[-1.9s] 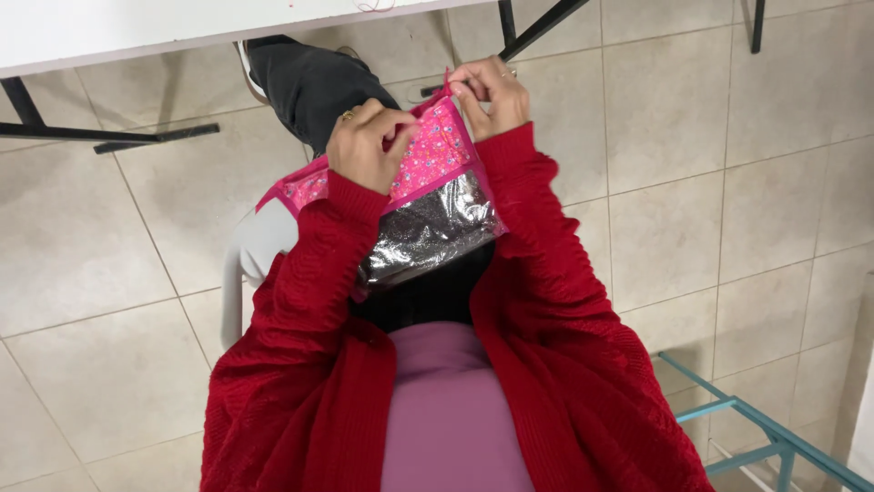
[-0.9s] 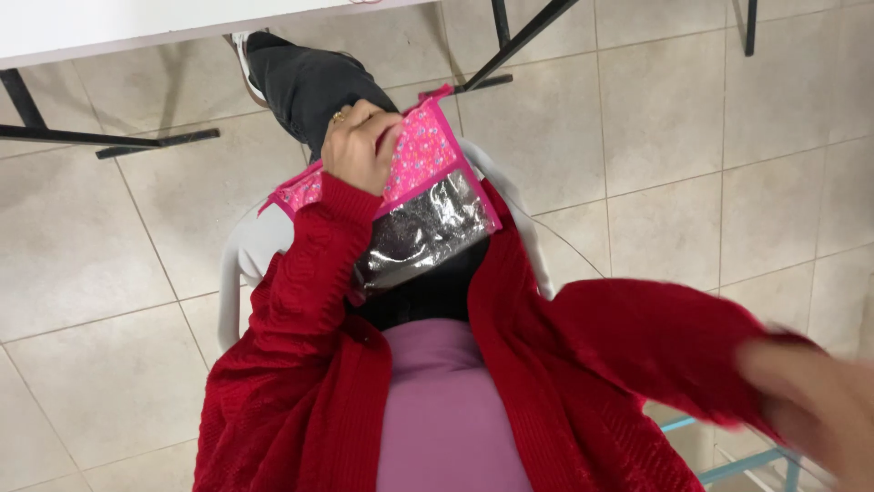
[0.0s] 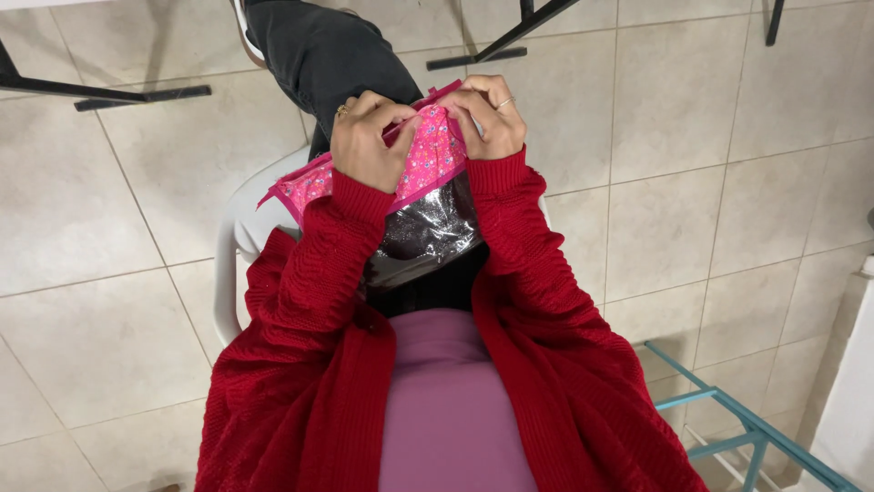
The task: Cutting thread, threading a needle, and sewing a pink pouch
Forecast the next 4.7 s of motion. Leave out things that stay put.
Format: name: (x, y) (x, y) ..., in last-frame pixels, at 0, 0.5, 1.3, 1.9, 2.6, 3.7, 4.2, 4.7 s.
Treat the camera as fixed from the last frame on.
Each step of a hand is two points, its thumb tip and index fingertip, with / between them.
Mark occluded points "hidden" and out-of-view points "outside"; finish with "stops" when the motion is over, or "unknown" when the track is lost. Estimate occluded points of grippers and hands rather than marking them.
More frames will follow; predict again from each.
sewing needle with thread: (437, 108) (426, 112) (425, 116) (420, 125) hidden hidden hidden hidden
left hand: (418, 114)/(413, 118) (412, 117)/(411, 121) (410, 122)/(411, 125) (411, 120)/(415, 126) (410, 133)/(412, 130) (404, 128)/(412, 128) (403, 120)/(415, 123) (402, 130)/(394, 129)
right hand: (457, 94)/(444, 96) (442, 99)/(434, 103) (439, 107)/(431, 113) (434, 114)/(426, 119) (431, 116)/(428, 114) (435, 188)/(418, 185) (819, 488)/outside (546, 218)/(534, 225)

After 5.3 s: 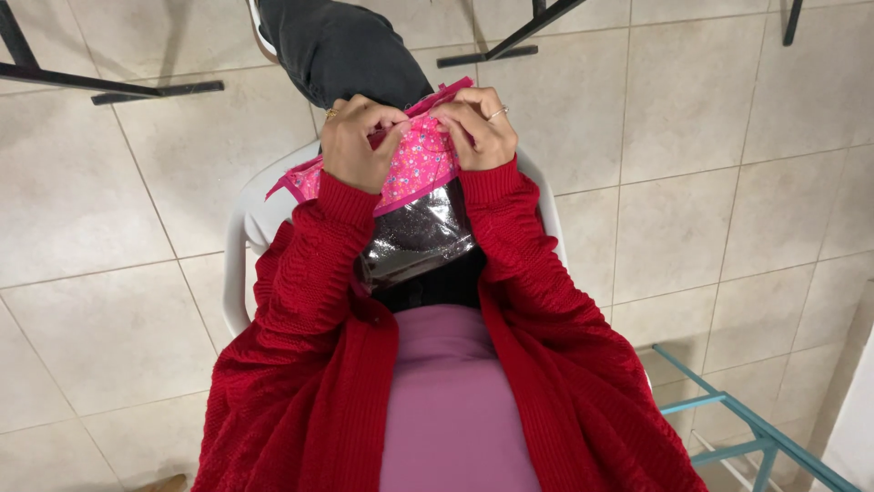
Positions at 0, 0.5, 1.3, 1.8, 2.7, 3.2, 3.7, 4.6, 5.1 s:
right hand: (445, 106)/(435, 111) (431, 117)/(423, 119) (431, 119)/(421, 119) (421, 128)/(412, 125) (461, 378)/(444, 383) (772, 398)/(785, 408) (453, 134)/(449, 132) (430, 118)/(418, 123) (430, 120)/(419, 122)

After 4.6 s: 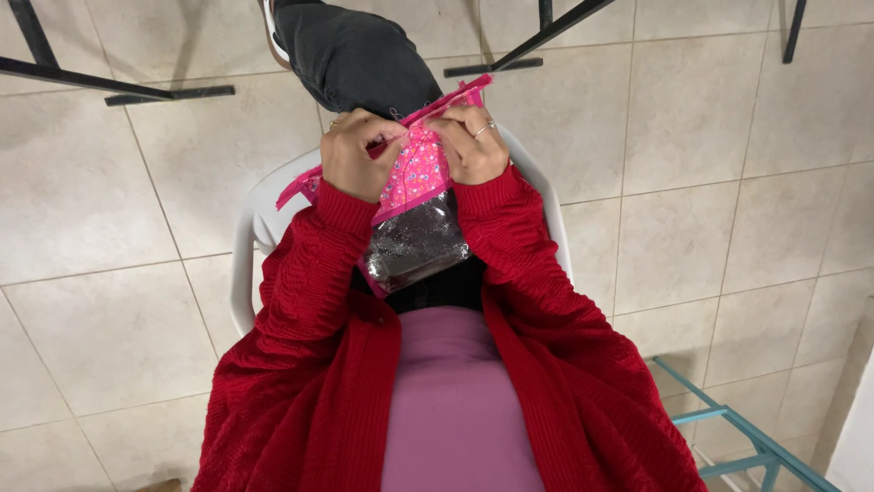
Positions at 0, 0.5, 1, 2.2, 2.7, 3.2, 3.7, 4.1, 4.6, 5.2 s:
pink floral pouch with clear panel: (411, 189) (416, 192) (416, 190) (416, 194) (436, 183) (426, 184) (415, 185) stops
sewing needle with thread: (419, 124) (423, 128) (421, 127) (402, 139) (679, 449) (445, 123) (418, 120) (417, 120) (413, 126) (409, 127)
left hand: (405, 137)/(406, 133) (415, 136)/(411, 132) (409, 135)/(410, 133) (410, 137)/(414, 130) (406, 120)/(411, 120) (407, 125)/(407, 118) (400, 130)/(397, 126) (395, 132)/(395, 128) stops
right hand: (439, 123)/(427, 127) (440, 125)/(429, 127) (439, 122)/(427, 125) (406, 161)/(400, 162) (797, 461)/(757, 448) (468, 132)/(460, 130) (438, 111)/(427, 113) (435, 115)/(425, 119) (425, 119)/(416, 124) (424, 115)/(414, 121)

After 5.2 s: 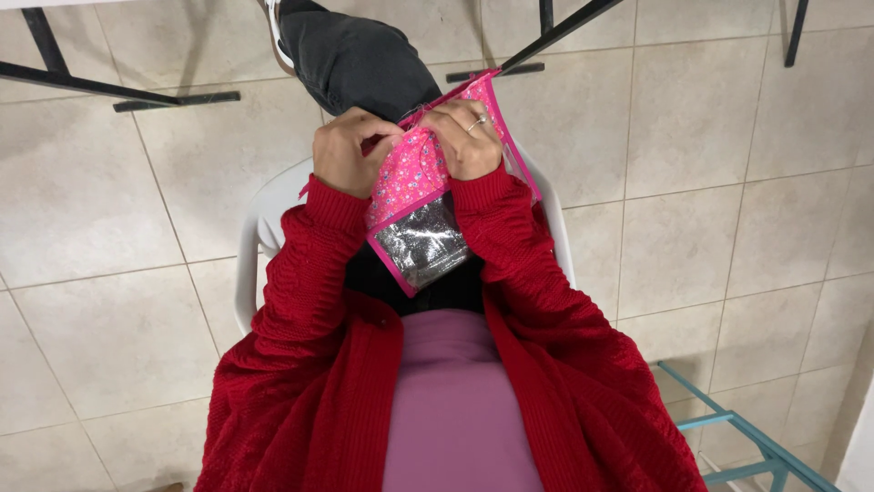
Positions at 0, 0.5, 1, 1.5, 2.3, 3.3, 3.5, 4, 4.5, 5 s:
pink floral pouch with clear panel: (423, 183) (426, 185) (429, 188) (432, 189) (451, 174) (441, 179) (436, 179) stops
sewing needle with thread: (414, 128) hidden hidden hidden hidden (470, 147) (410, 133) (406, 133) (401, 138) (399, 141)
left hand: (397, 135)/(399, 133) (399, 137)/(404, 136) (406, 139)/(409, 138) (410, 138)/(412, 136) (406, 141)/(408, 134) (402, 145)/(400, 134) (392, 145)/(391, 134) (387, 152)/(384, 146) (389, 150)/(386, 146) (383, 156)/(386, 148)
right hand: (429, 117)/(419, 123) (428, 126)/(417, 129) (438, 124)/(426, 128) (435, 130)/(425, 129) (436, 295)/(414, 302) (488, 152)/(490, 153) (424, 129)/(419, 130) (426, 124)/(417, 127) (419, 135)/(411, 139) (418, 140)/(406, 138)

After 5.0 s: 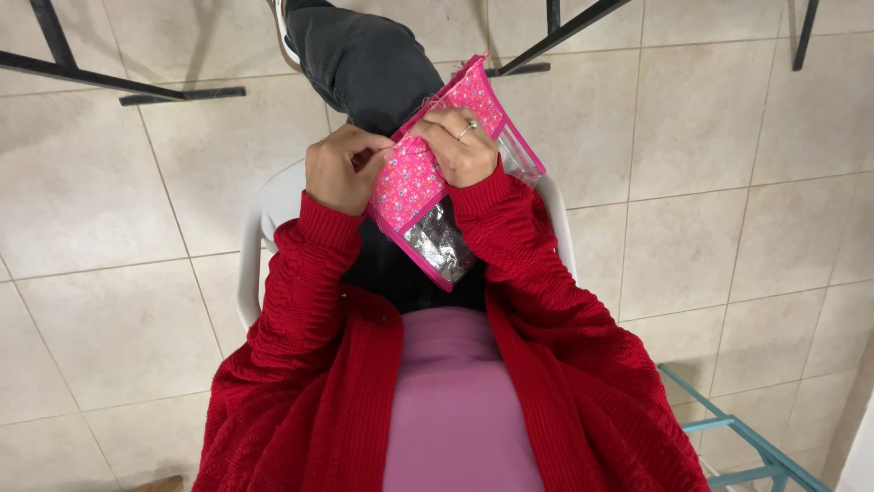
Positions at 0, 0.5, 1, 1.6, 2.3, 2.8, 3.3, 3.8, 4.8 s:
pink floral pouch with clear panel: (438, 175) (441, 173) (441, 176) (442, 172) (454, 163) (449, 165) (435, 163) stops
sewing needle with thread: (404, 138) (406, 141) hidden hidden (350, 299) (540, 461) (400, 123) (403, 125) (402, 141)
left hand: (388, 152)/(391, 145) (389, 152)/(397, 148) (397, 153)/(403, 149) (396, 164)/(399, 157) (390, 153)/(396, 140) (379, 144)/(393, 131) (381, 142)/(376, 136) (382, 137)/(379, 136) (395, 148)/(393, 158)
right hand: (423, 137)/(411, 135) (425, 139)/(413, 140) (425, 142)/(414, 142) (423, 149)/(413, 145) (390, 321)/(375, 321) outside (416, 116)/(409, 115) (426, 111)/(414, 111) (410, 137)/(408, 137)

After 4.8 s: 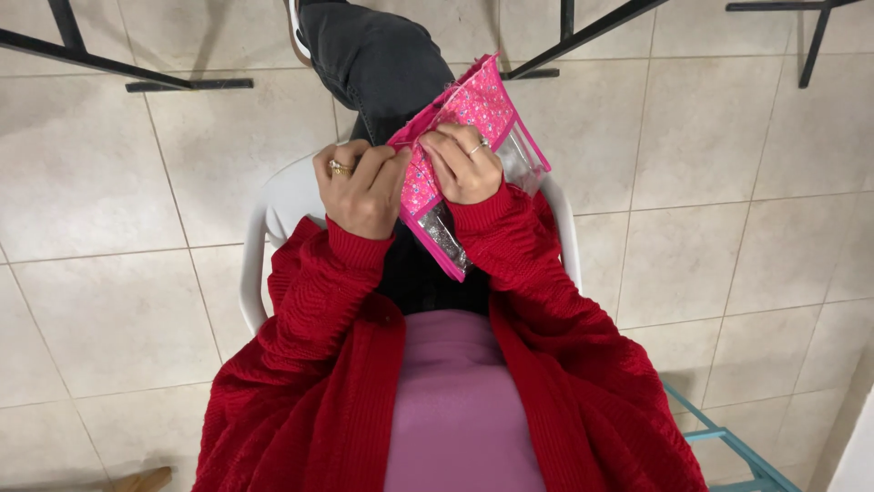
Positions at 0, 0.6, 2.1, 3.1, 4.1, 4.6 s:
sewing needle with thread: (415, 142) (408, 138) (403, 155) (445, 133) (398, 124) (394, 130)
left hand: (408, 149)/(405, 159) (390, 151)/(396, 147) (398, 157)/(403, 150) (384, 120)/(384, 106) (379, 133)/(372, 132) (373, 135)/(372, 133)
right hand: (424, 138)/(421, 138) (429, 136)/(417, 134) (411, 173)/(400, 164) (461, 135)/(456, 142) (419, 116)/(407, 115) (404, 124)/(394, 123)

